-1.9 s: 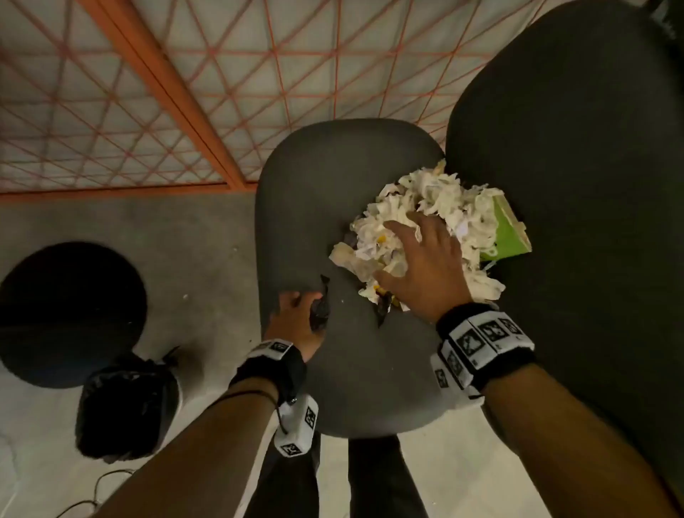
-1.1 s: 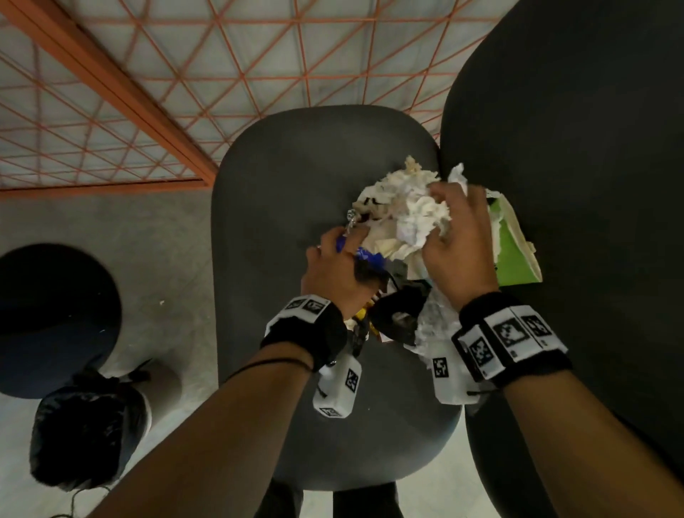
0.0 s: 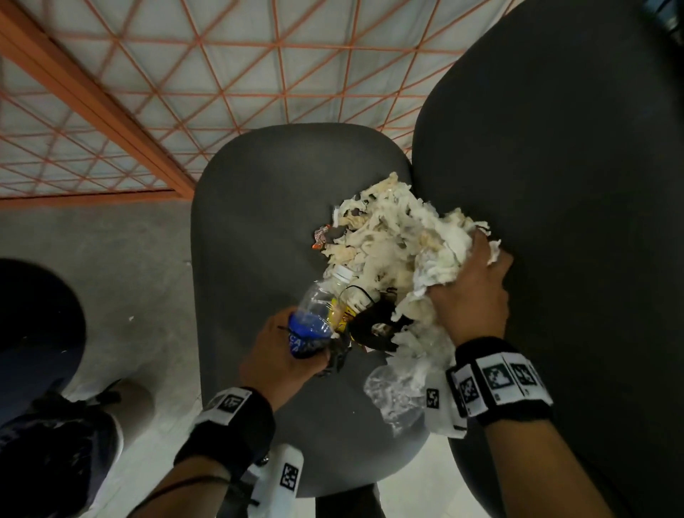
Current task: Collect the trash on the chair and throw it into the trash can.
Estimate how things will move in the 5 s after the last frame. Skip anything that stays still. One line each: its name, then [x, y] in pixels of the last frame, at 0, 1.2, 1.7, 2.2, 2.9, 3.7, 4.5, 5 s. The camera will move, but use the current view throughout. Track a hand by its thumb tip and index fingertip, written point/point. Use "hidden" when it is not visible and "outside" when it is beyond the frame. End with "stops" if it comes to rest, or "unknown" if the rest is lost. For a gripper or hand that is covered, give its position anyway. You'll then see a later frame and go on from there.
wad of crumpled paper with green carton: [449, 256] [605, 221] [596, 219] [449, 276] [400, 283] [383, 287] [166, 423] [16, 517]
clear plastic bottle with blue label: [316, 315] [420, 447] [412, 406] [296, 354] [286, 371] [337, 327] [67, 468] [47, 472]
black plastic wrapper: [333, 352] [417, 483] [403, 435] [316, 389] [289, 406] [357, 324] [49, 467] [41, 464]
left hand: [331, 358]/[310, 318] [418, 492]/[421, 422] [398, 431]/[398, 379] [316, 398]/[306, 344] [287, 415]/[266, 361] [366, 336]/[314, 275] [121, 445]/[15, 388] unknown
right hand: [421, 283]/[471, 232] [661, 235]/outside outside [482, 301]/[488, 288] [412, 292]/[430, 279] [392, 325]/[390, 320] unknown

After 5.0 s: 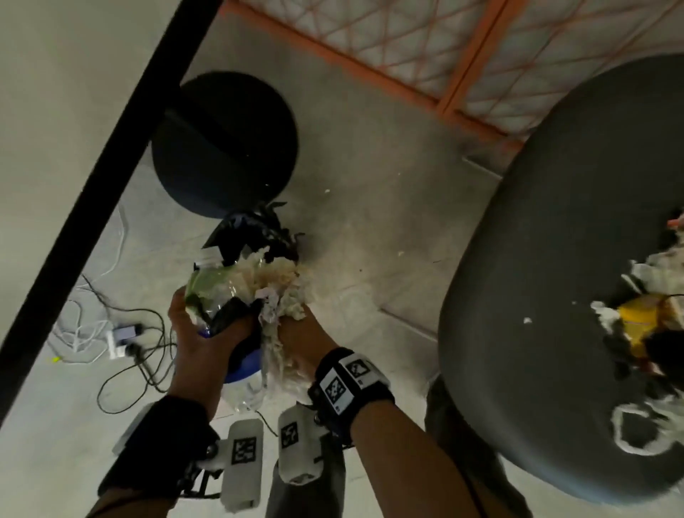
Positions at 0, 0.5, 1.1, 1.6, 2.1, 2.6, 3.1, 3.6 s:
wad of crumpled paper with green carton: [267, 286] [273, 264] [282, 262] [287, 257] [289, 268] [289, 268] hidden hidden
clear plastic bottle with blue label: [329, 268] [241, 266] [249, 273] [255, 276] [262, 278] [262, 278] hidden hidden
black plastic wrapper: [337, 258] [248, 257] hidden hidden hidden hidden hidden hidden
pile of shredded white paper: [663, 272] [663, 272] [663, 272] [663, 272] [663, 272] outside [679, 279] [676, 275]
black face mask: [667, 352] [667, 352] [667, 352] [667, 352] [667, 352] [667, 352] [665, 338] outside
right hand: [274, 321]/[281, 298] [270, 273]/[271, 275] [292, 253]/[293, 254] [281, 264]/[276, 265] [449, 307]/[425, 290] outside outside outside

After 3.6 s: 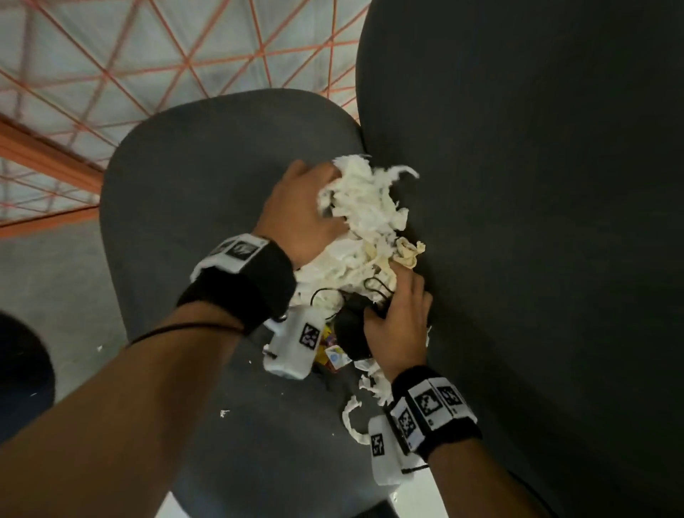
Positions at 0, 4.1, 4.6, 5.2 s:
pile of shredded white paper: [358, 230] [51, 483] [42, 511] [42, 511]
left hand: [348, 221]/[341, 176] [88, 492]/[66, 479] outside [249, 332]/[250, 292]
right hand: [370, 312]/[388, 262] [30, 496]/[60, 468] outside [293, 236]/[288, 215]

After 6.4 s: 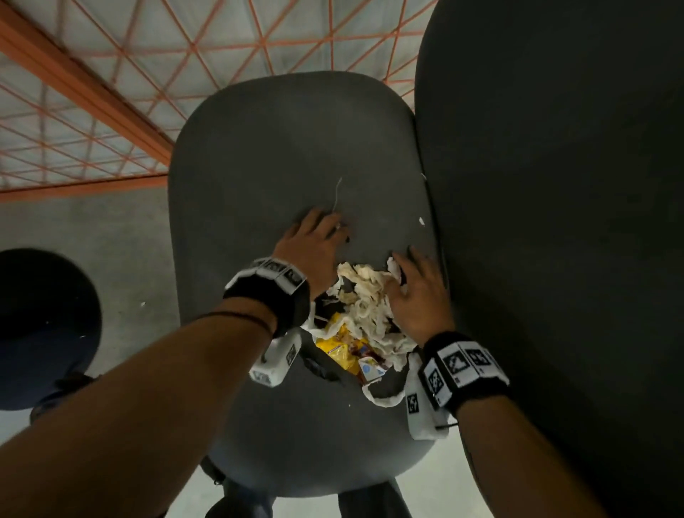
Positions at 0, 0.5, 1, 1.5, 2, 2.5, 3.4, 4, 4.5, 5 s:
yellow wrapper with paper scraps: [351, 336] [347, 343] [364, 336] [370, 353] [367, 355] [351, 343] [5, 450] [94, 414] [86, 439] [97, 441]
left hand: [334, 262]/[350, 224] [314, 288]/[309, 253] [367, 378]/[378, 283] [356, 384]/[370, 313] [349, 374]/[363, 316] [353, 370]/[331, 334] [12, 470]/outside [111, 436]/[92, 414] [93, 460]/[52, 435] [121, 471]/[123, 446]
right hand: [389, 279]/[395, 251] [392, 292]/[406, 261] [357, 368]/[376, 320] [377, 378]/[381, 339] [372, 389]/[376, 340] [341, 377]/[343, 336] outside [78, 431]/[89, 404] [71, 450]/[77, 412] [148, 466]/[136, 449]

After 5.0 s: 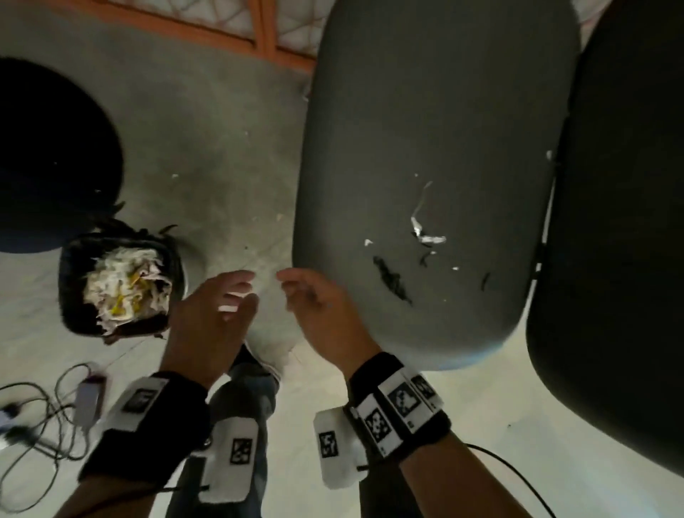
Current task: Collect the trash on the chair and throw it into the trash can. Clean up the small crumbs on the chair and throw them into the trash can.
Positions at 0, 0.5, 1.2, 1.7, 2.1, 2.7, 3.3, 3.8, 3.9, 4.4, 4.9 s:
dark scrap with small crumbs: [391, 280] [410, 273] [497, 286] [496, 287] [511, 279] [499, 284] [515, 287] [535, 310] [541, 312] [558, 302] [565, 281]
small white scrap with thread: [423, 232] [423, 232] [434, 240] [447, 240] [454, 222] [437, 225] hidden hidden hidden hidden hidden
left hand: [253, 298]/[256, 276] [381, 247]/[379, 233] [444, 243]/[441, 225] [448, 244]/[449, 240] [516, 270]/[520, 264] [426, 232]/[438, 217] [497, 277]/[497, 278] [544, 224]/[553, 229] [556, 185]/[556, 187] [558, 152]/[545, 150] [556, 263]/[555, 267]
right hand: [291, 297]/[275, 280] [393, 282]/[400, 264] [478, 288]/[480, 285] [489, 263]/[465, 277] [482, 259]/[469, 244] [474, 270]/[492, 276] [503, 242]/[491, 265] [506, 275]/[528, 281] [509, 278]/[538, 286] [531, 265]/[555, 285] [533, 256]/[554, 260]

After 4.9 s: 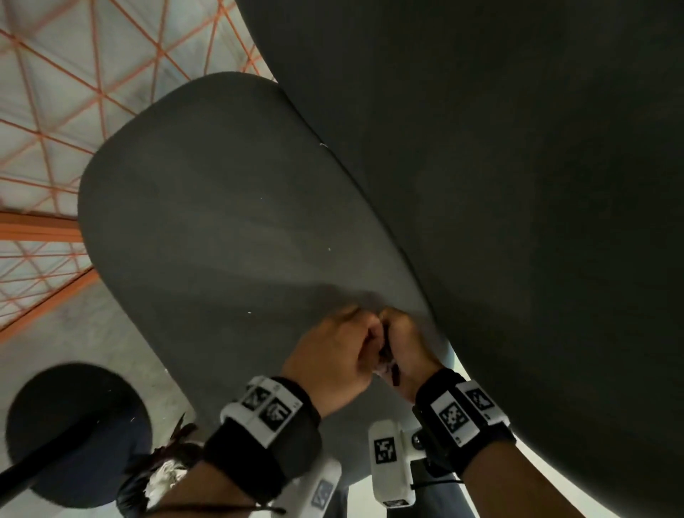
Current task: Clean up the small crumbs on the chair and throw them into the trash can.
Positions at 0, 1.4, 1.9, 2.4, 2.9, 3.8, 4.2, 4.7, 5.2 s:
dark scrap with small crumbs: [390, 361] [392, 344] [368, 391] [408, 453] [396, 450] [423, 435] [409, 438] [400, 436] [389, 437]
left hand: [377, 341]/[383, 339] [319, 153]/[318, 160] [357, 373]/[354, 372] [320, 373]/[314, 365] [352, 387]/[348, 382] [392, 344]/[383, 334] [400, 402]/[404, 396] [318, 357]/[314, 354] [352, 391]/[354, 389]
right hand: [376, 321]/[378, 334] [382, 303]/[390, 314] [339, 326]/[335, 357] [392, 373]/[404, 414] [379, 367]/[387, 408] [405, 369]/[415, 393] [388, 362]/[381, 397] [379, 356]/[387, 392] [363, 355]/[362, 390]

